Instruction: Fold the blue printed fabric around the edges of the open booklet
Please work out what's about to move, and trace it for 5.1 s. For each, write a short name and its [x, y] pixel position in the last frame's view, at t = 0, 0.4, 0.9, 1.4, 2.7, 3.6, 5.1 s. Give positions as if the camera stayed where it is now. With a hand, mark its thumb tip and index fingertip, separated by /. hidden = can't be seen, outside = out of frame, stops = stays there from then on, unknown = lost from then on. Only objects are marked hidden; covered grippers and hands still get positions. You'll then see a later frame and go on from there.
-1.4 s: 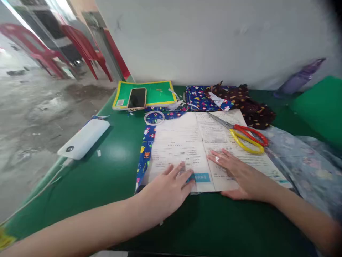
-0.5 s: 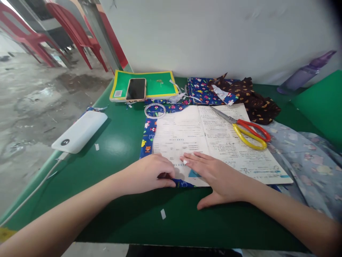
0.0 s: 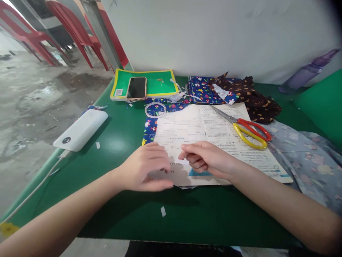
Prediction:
blue printed fabric: [149, 134] [149, 134] [149, 134] [149, 134] [147, 148] [149, 140] [150, 148]
small white tape piece: [185, 161] [178, 156] [174, 150] [172, 149] hidden [141, 177] hidden
left hand: [175, 183]/[169, 174] [167, 157]/[170, 154] [162, 158]/[166, 163] [157, 153]/[158, 145] [140, 186]/[136, 183] [141, 182]/[137, 187] [153, 145]/[154, 133]
right hand: [180, 147]/[181, 161] [179, 141]/[179, 153] [176, 148]/[175, 151] [176, 149]/[176, 151] [144, 176]/[145, 181] [146, 170]/[150, 173] [210, 183]/[205, 145]

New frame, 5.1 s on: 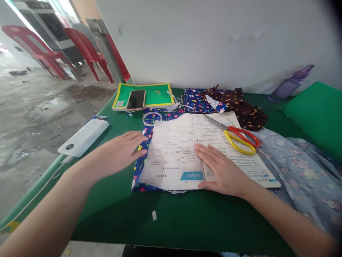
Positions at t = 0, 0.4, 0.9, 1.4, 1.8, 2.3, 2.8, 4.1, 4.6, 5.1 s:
blue printed fabric: [142, 155] [142, 155] [141, 147] [140, 149] [139, 149] [140, 149] stops
left hand: [146, 150]/[148, 140] [145, 118]/[150, 126] [141, 180]/[131, 179] [129, 195]/[125, 186] [128, 186]/[132, 188] [130, 185]/[130, 189] [130, 183]/[131, 187] [130, 186]/[131, 189] [131, 188]/[126, 188] [133, 177]/[128, 182]
right hand: [198, 187]/[193, 150] [197, 186]/[191, 155] [152, 210]/[149, 214] [140, 188]/[137, 194] [141, 186]/[138, 189] [136, 188]/[138, 190] [138, 186]/[138, 191] [136, 186]/[137, 188] [141, 186]/[139, 186] [142, 183]/[140, 184]

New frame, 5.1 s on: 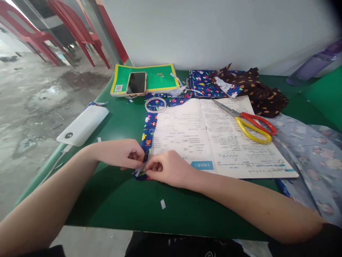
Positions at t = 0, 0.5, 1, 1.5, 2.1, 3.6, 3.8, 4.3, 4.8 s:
left hand: [139, 166]/[134, 172] [139, 165]/[137, 173] [141, 166]/[137, 174] [139, 165]/[136, 173] [140, 169]/[126, 175] [134, 174]/[125, 181] [138, 176]/[127, 182] [137, 178]/[135, 177] [134, 175]/[135, 177]
right hand: [149, 173]/[146, 173] [148, 170]/[146, 170] [147, 169]/[146, 172] [150, 170]/[145, 169] [150, 167]/[147, 166] [150, 168]/[147, 168] [149, 169]/[147, 170] [147, 176]/[145, 175] [146, 176]/[144, 179]

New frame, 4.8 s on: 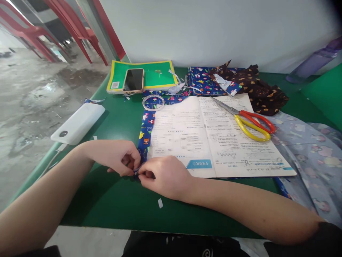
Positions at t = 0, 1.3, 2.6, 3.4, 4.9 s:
right hand: [142, 175]/[141, 178] [141, 175]/[140, 177] [142, 176]/[143, 178] [144, 175]/[145, 178] [151, 172]/[158, 171]

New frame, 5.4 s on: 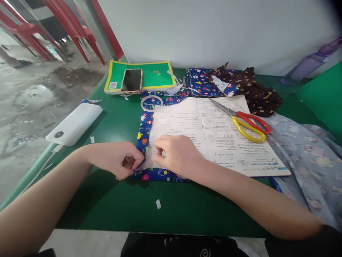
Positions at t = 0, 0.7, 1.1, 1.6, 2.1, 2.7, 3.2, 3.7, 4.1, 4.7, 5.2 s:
blue printed fabric: [143, 137] [144, 137] [142, 137] [141, 144] [140, 149] [141, 146] [141, 140] [140, 138] stops
right hand: [161, 153]/[164, 156] [222, 96]/[219, 86] [162, 166]/[161, 168] [163, 236]/[151, 204] [163, 236]/[154, 188] [165, 221]/[153, 184] [160, 227]/[149, 183] [153, 225]/[141, 182] [156, 223]/[141, 183] [154, 224]/[140, 182] [153, 226]/[137, 183]

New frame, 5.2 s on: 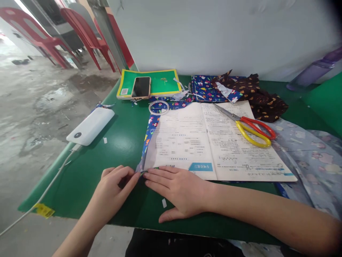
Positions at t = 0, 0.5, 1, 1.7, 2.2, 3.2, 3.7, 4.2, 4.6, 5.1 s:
left hand: [140, 174]/[133, 183] [138, 175]/[135, 182] [141, 180]/[138, 177] [141, 178]/[142, 179] [141, 179]/[146, 176] [145, 187]/[151, 176] [146, 192]/[154, 173] [161, 208]/[160, 175] [157, 201]/[157, 172] [143, 196]/[149, 169]
right hand: [160, 222]/[146, 181] [160, 221]/[146, 181] [159, 224]/[146, 180] [167, 198]/[160, 188] [173, 202]/[165, 185] [166, 208]/[163, 194] [166, 203]/[160, 187] [169, 202]/[163, 180] [161, 216]/[154, 182] [160, 228]/[151, 185]

